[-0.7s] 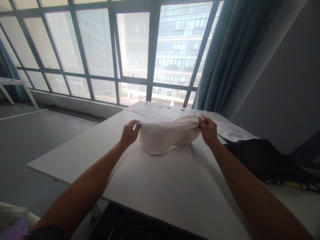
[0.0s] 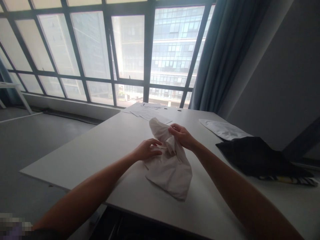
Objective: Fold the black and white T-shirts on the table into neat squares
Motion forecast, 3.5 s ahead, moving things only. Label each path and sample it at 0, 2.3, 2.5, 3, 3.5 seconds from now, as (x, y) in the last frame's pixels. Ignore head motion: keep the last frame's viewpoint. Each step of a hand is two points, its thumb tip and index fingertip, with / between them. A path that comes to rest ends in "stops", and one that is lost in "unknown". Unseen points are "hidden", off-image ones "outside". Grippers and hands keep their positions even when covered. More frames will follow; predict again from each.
off-white T-shirt: (169, 163) (152, 151) (147, 149) (154, 157) (155, 150)
left hand: (162, 152)/(161, 144) (115, 127)/(113, 128) (108, 122)/(102, 120) (158, 148)/(160, 130) (140, 124)/(135, 124)
right hand: (168, 128)/(169, 130) (187, 141)/(187, 142) (187, 131)/(187, 133) (168, 139)/(160, 132) (167, 140)/(170, 142)

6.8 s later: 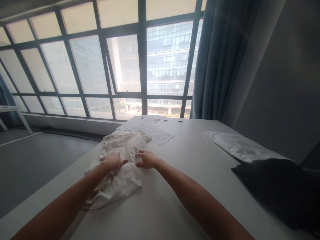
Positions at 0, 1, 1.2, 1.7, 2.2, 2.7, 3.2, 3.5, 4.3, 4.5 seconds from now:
off-white T-shirt: (119, 167) (100, 162) stops
black T-shirt with white logo: (282, 190) (308, 194) (306, 195) (209, 190) (150, 174) (146, 165) (141, 167) (138, 172) (143, 165) (143, 165)
right hand: (134, 161)/(134, 156) (243, 167)/(256, 173) (269, 161)/(269, 165) (185, 146)/(181, 134) (160, 142)/(157, 144) (187, 130)/(182, 132) (178, 141)/(177, 138) (151, 189)/(148, 177) (183, 139)/(183, 141) (180, 139)/(180, 141)

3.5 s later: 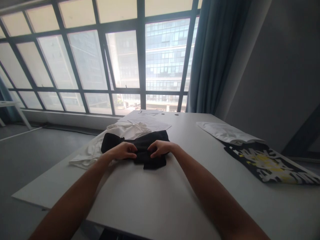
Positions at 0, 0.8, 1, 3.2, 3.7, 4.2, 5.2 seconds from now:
black T-shirt with white logo: (140, 147) (144, 140) (144, 139) (118, 147) (108, 149) stops
black T-shirt with yellow and white print: (267, 163) (267, 163) (267, 163) (267, 163) (267, 163) (273, 166) (173, 141)
left hand: (136, 155)/(136, 151) (129, 138)/(127, 140) (126, 138)/(126, 138) unknown
right hand: (150, 158)/(148, 152) (176, 123)/(177, 125) (174, 121)/(174, 123) (144, 128)/(147, 120) (218, 138)/(219, 134) (227, 150)/(241, 146) (180, 122)/(181, 127)

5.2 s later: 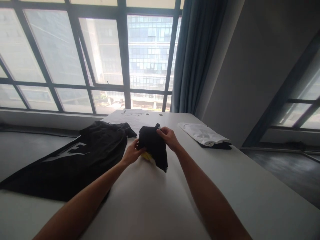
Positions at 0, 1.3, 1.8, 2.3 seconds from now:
black T-shirt with yellow and white print: (153, 147) (153, 155) (148, 158) (142, 158)
left hand: (146, 147)/(143, 140) (135, 158)/(141, 154) (105, 141)/(109, 140) (119, 152)/(120, 148)
right hand: (158, 129)/(160, 133) (177, 134)/(178, 134) (204, 138)/(203, 137) (165, 147)/(164, 142)

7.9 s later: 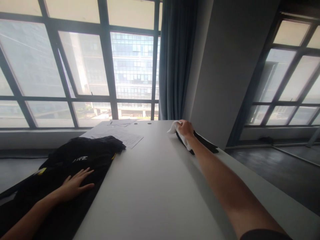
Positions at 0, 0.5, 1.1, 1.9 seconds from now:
white T-shirt: (182, 133) (143, 167) (145, 166) (148, 176)
left hand: (93, 183)/(93, 170) (117, 191)/(120, 174) (134, 161)/(132, 157) (140, 192)/(139, 160)
right hand: (177, 123)/(178, 122) (153, 179)/(147, 167) (153, 146)/(153, 149) (161, 165)/(154, 155)

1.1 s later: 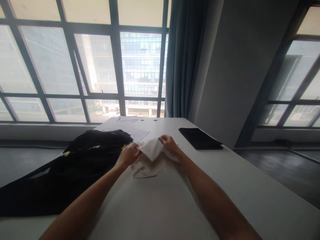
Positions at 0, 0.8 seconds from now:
white T-shirt: (151, 155) (153, 165)
left hand: (141, 150)/(139, 147) (146, 177)/(145, 151)
right hand: (158, 137)/(159, 141) (165, 156)/(159, 147)

